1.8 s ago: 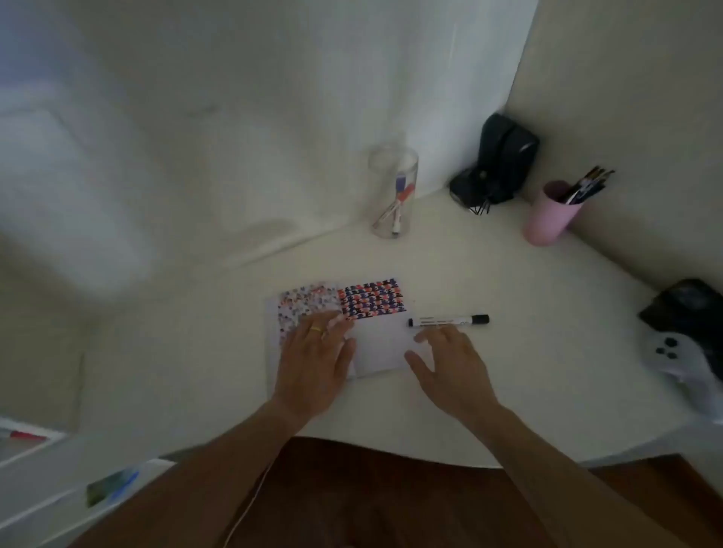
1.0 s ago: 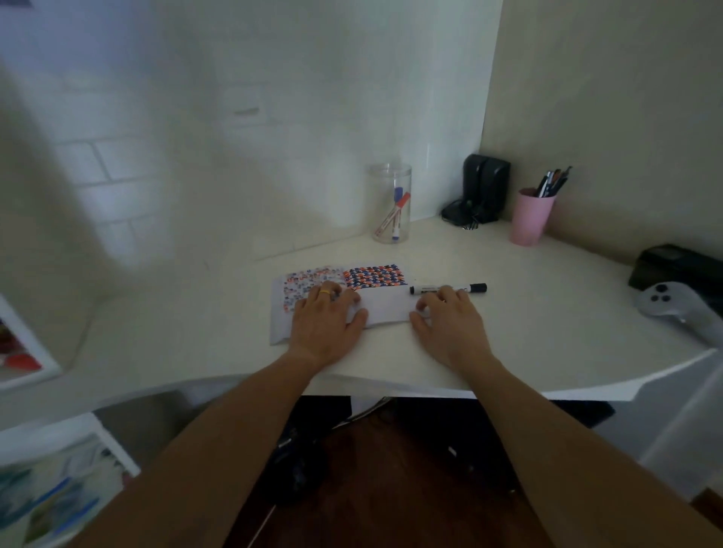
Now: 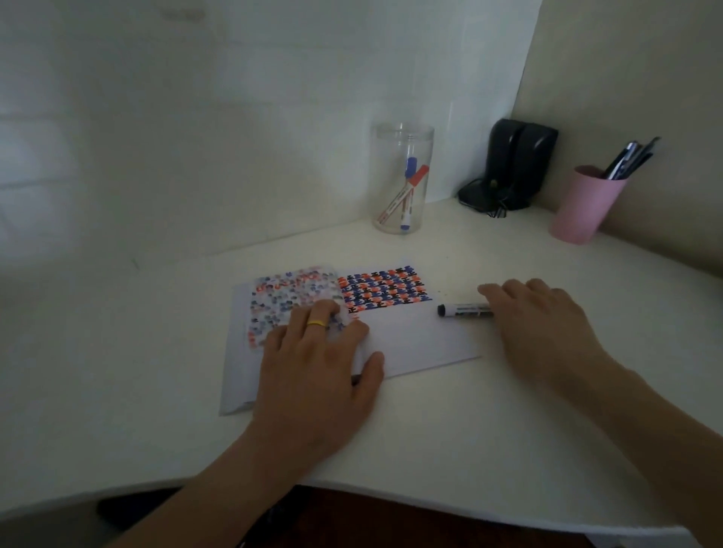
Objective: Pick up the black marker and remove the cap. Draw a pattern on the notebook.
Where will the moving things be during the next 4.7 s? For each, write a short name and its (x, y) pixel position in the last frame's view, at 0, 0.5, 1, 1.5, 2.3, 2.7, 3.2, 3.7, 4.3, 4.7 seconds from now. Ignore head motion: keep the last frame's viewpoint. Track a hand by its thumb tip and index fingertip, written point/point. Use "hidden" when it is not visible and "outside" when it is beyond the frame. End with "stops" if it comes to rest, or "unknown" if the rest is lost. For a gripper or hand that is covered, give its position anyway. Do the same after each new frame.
black whiteboard marker with white barrel: (486, 310) (377, 230) (400, 249) (408, 251) (456, 225) (433, 249) (416, 277) (413, 281) stops
black marker cap: (452, 298) (368, 286) (381, 293) (354, 273) (314, 244) (338, 285) (341, 292) stops
left hand: (373, 356)/(358, 335) (380, 353)/(365, 328) (338, 228)/(342, 239) (363, 277)/(359, 262) (318, 232)/(308, 272) (345, 285)/(351, 277) (345, 293)/(354, 287) stops
right hand: (516, 319)/(487, 290) (367, 256)/(372, 243) (388, 253)/(388, 261) (385, 263)/(386, 251) (427, 224)/(414, 232) (396, 259)/(393, 259) (378, 294)/(376, 291) (377, 295)/(377, 296) stops

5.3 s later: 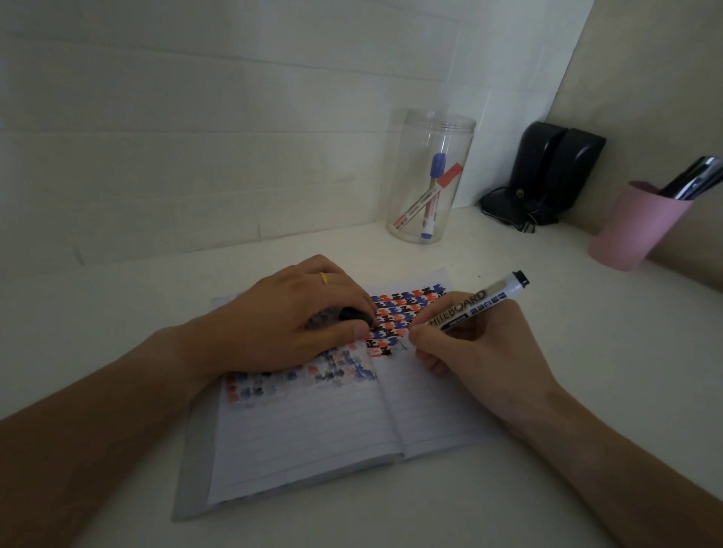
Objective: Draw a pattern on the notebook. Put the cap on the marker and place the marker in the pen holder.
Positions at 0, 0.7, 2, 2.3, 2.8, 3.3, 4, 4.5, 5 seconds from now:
black whiteboard marker with white barrel: (461, 313) (491, 278) (462, 283) (465, 281) (459, 289) (421, 345) (419, 315) (481, 61) (442, 156)
black marker cap: (355, 315) (355, 316) (381, 282) (384, 283) (376, 273) (378, 260) (427, 247) (522, 19) hidden
left hand: (369, 324)/(377, 316) (370, 320)/(379, 314) (383, 288)/(384, 274) (375, 278)/(385, 281) (365, 271)/(378, 264) (385, 277)/(373, 246) (347, 261)/(348, 220) (340, 262)/(336, 231) (343, 270)/(343, 241)
right hand: (416, 330)/(415, 332) (447, 275)/(446, 267) (467, 277)/(445, 272) (469, 274)/(446, 274) (462, 277)/(433, 277) (413, 323)/(393, 290) (427, 294)/(425, 238) (506, 47)/(540, 12) (461, 100)/(463, 90)

